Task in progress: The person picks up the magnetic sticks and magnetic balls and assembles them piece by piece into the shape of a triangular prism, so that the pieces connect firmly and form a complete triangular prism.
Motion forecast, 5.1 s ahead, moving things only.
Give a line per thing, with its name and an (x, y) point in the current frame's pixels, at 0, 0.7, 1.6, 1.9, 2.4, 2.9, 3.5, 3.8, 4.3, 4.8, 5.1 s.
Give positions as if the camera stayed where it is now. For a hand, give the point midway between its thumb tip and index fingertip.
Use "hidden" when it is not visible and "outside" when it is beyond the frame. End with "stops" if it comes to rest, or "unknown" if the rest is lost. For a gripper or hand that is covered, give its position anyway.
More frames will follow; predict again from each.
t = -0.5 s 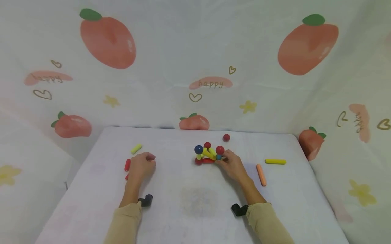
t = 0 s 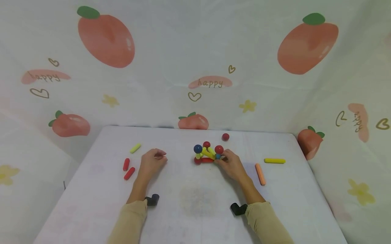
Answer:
orange magnetic stick: (160, 157) (168, 152) (207, 146) (208, 147) (208, 149) (204, 151) (201, 152) (201, 150) (206, 147) (210, 140) (207, 139)
left hand: (163, 157) (168, 153) (206, 148) (206, 150) (204, 150) (192, 159) (192, 160) (194, 171) (195, 159) (180, 153) (150, 157)
right hand: (214, 160) (214, 160) (214, 160) (214, 160) (214, 160) (210, 166) (213, 157) (215, 165) (214, 159) (215, 152) (216, 151)

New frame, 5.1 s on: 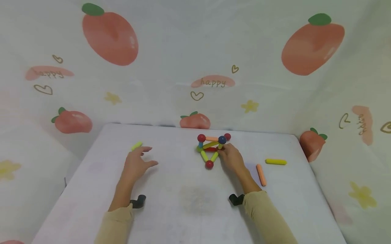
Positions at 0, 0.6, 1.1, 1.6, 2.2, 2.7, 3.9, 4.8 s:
orange magnetic stick: (212, 139) (212, 139) (212, 139) (212, 139) (212, 139) (212, 139) (212, 139) (204, 138)
short red magnetic stick: (131, 171) (132, 170) (177, 156) (204, 158) (206, 159) (206, 159) (206, 159) (212, 156)
red magnetic ball: (227, 136) (227, 136) (227, 136) (227, 136) (227, 136) (227, 137) (206, 152) (214, 151)
left hand: (151, 156) (131, 171) (176, 158) (205, 159) (195, 153) (194, 147) (194, 148) (193, 153)
right hand: (217, 151) (217, 151) (214, 150) (212, 150) (214, 149) (225, 137) (204, 154) (209, 162)

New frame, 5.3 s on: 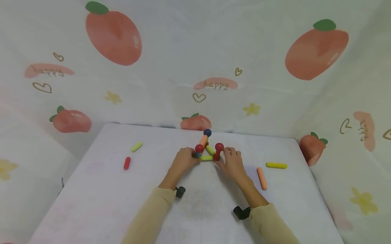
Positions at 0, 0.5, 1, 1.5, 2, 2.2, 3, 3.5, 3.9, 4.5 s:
orange magnetic stick: (262, 178) (262, 177) (261, 176) (244, 165) (215, 135) (209, 140) (209, 150) (208, 150) (207, 152) (209, 154)
right hand: (218, 156) (244, 161) (260, 173) (242, 163) (212, 135) (206, 141) (207, 152) (206, 153) (204, 154) (213, 155)

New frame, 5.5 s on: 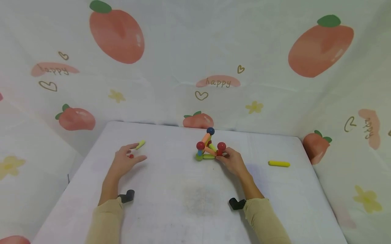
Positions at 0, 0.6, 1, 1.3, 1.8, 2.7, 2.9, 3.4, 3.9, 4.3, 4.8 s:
orange magnetic stick: (206, 138) (206, 138) (206, 138) (206, 138) (206, 138) (206, 138) (206, 138) (209, 139) (212, 139) (215, 138) (215, 137)
short red magnetic stick: (220, 151) (220, 151) (220, 151) (220, 151) (220, 151) (220, 151) (220, 151) (212, 161) (210, 161) (200, 153) (200, 151)
red magnetic ball: (222, 146) (222, 146) (222, 146) (222, 146) (222, 146) (222, 146) (222, 146) (213, 156) (211, 156) (200, 146) (200, 145)
short red magnetic stick: (131, 157) (131, 158) (157, 137) (200, 136) (211, 143) (211, 146) (211, 146) (206, 148) (206, 147) (205, 138) (205, 138)
left hand: (139, 150) (129, 159) (157, 138) (199, 137) (211, 146) (209, 147) (200, 149) (196, 150) (195, 150) (197, 157) (198, 158)
right hand: (216, 157) (216, 156) (216, 157) (216, 156) (216, 156) (216, 156) (215, 158) (215, 162) (216, 150) (217, 156) (228, 151)

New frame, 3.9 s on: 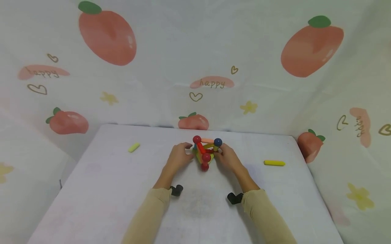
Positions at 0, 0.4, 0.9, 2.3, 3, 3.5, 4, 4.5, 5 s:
short red magnetic stick: (205, 163) (196, 154) stops
red magnetic ball: (206, 157) (196, 148) stops
short red magnetic stick: (201, 148) (200, 139) stops
long yellow magnetic stick: (274, 163) (274, 163) (274, 163) (262, 160) (224, 136) (207, 141) (207, 149) stops
left hand: (191, 151) (193, 158) stops
right hand: (211, 150) (212, 157) (224, 152) (262, 162) (222, 137) (204, 142) (205, 150) (204, 153) (213, 148)

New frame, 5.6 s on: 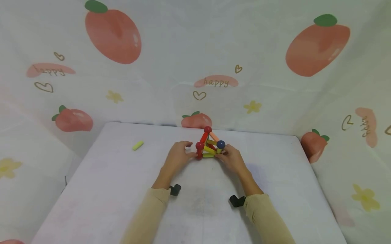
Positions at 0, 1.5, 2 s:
short lime-green magnetic stick: (138, 145) (172, 131) (208, 139)
left hand: (192, 149) (170, 132) (208, 141)

